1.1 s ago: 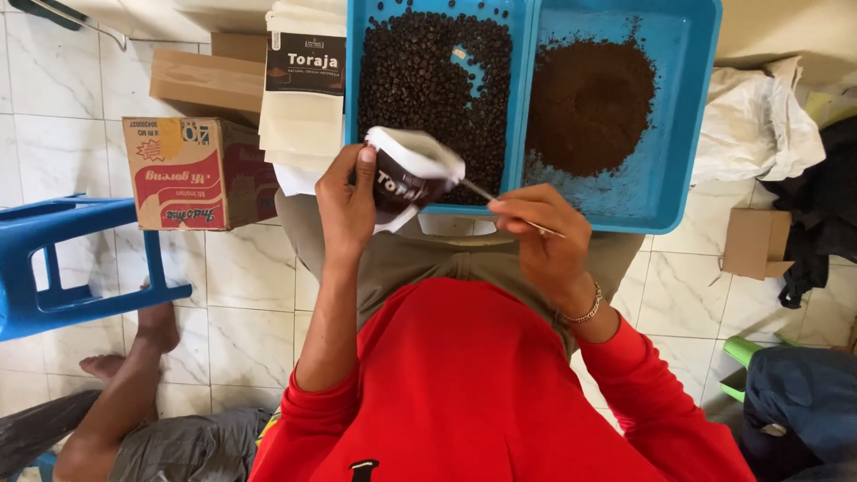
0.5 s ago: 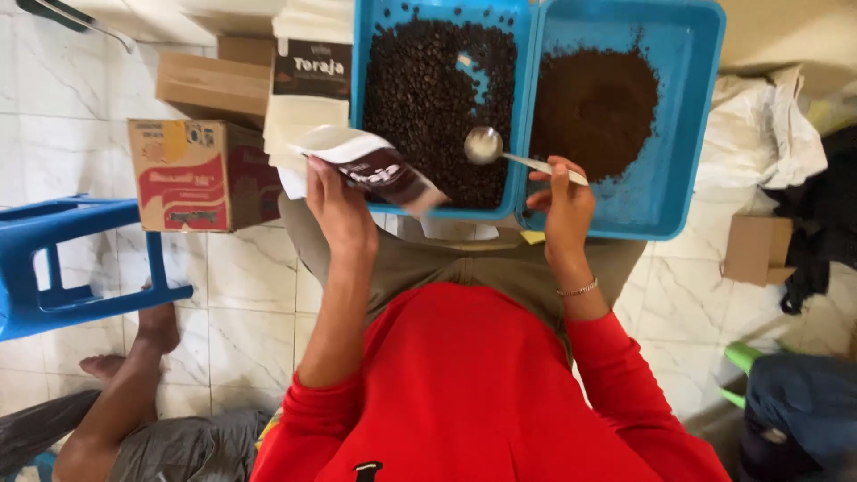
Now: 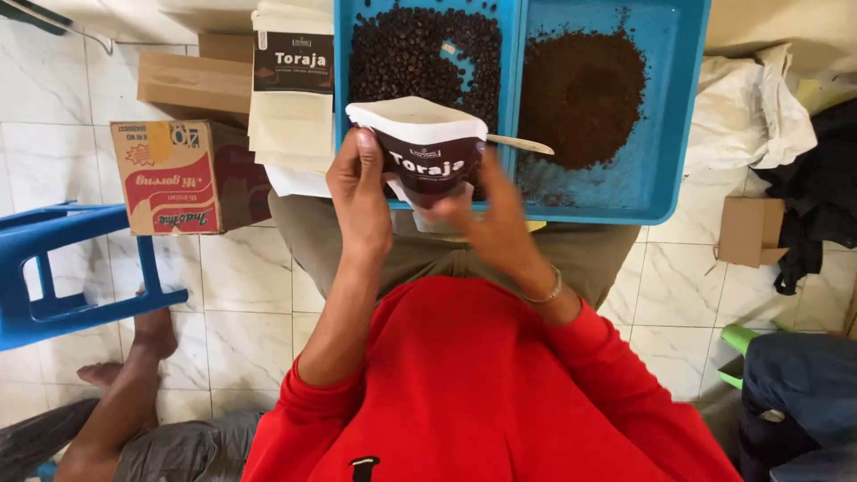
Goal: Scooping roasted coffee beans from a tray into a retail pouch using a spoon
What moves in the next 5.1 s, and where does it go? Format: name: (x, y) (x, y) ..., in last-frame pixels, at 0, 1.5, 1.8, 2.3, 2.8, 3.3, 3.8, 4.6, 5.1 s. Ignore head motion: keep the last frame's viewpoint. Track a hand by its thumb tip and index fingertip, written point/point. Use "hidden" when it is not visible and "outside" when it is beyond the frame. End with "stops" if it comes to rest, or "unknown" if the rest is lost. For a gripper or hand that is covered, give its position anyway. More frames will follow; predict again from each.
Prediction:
filled Toraja coffee pouch: (426, 158) (455, 199) (437, 203) (423, 197) (420, 173) (423, 161) (433, 165) (443, 182) (453, 187)
left hand: (362, 137)/(385, 161) (452, 188)/(444, 161) (423, 167)/(425, 174) (370, 157)/(394, 163) (355, 122)/(378, 115) (392, 127)/(402, 152) (394, 85)/(370, 49) (495, 88)/(439, 109) (538, 129)/(489, 134)
right hand: (436, 205)/(455, 138) (467, 156)/(480, 165) (446, 178)/(452, 188) (476, 155)/(480, 180) (426, 207)/(437, 200) (413, 232)/(438, 184) (430, 234)/(456, 183) (438, 247)/(464, 190) (493, 192)/(492, 184)

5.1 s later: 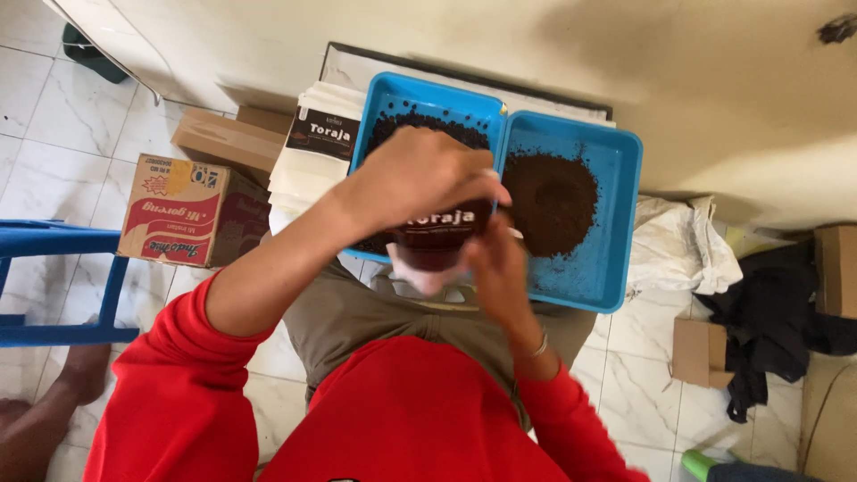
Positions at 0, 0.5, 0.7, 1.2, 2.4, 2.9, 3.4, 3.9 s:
filled Toraja coffee pouch: (439, 230) (458, 227) (464, 222) (471, 217) (442, 233) (450, 235) (460, 226) (441, 202)
left hand: (508, 187)/(472, 189) (463, 198)/(457, 201) (459, 196)/(448, 196) (442, 187)/(454, 145) (438, 208)/(417, 152) (435, 202)/(416, 142) (425, 216)/(433, 207) (404, 177)/(419, 171)
right hand: (470, 245)/(470, 240) (494, 191)/(494, 201) (508, 190)/(498, 197) (527, 188)/(510, 204) (464, 231)/(468, 232) (485, 230)/(487, 241) (507, 205)/(501, 217) (425, 257)/(441, 223)

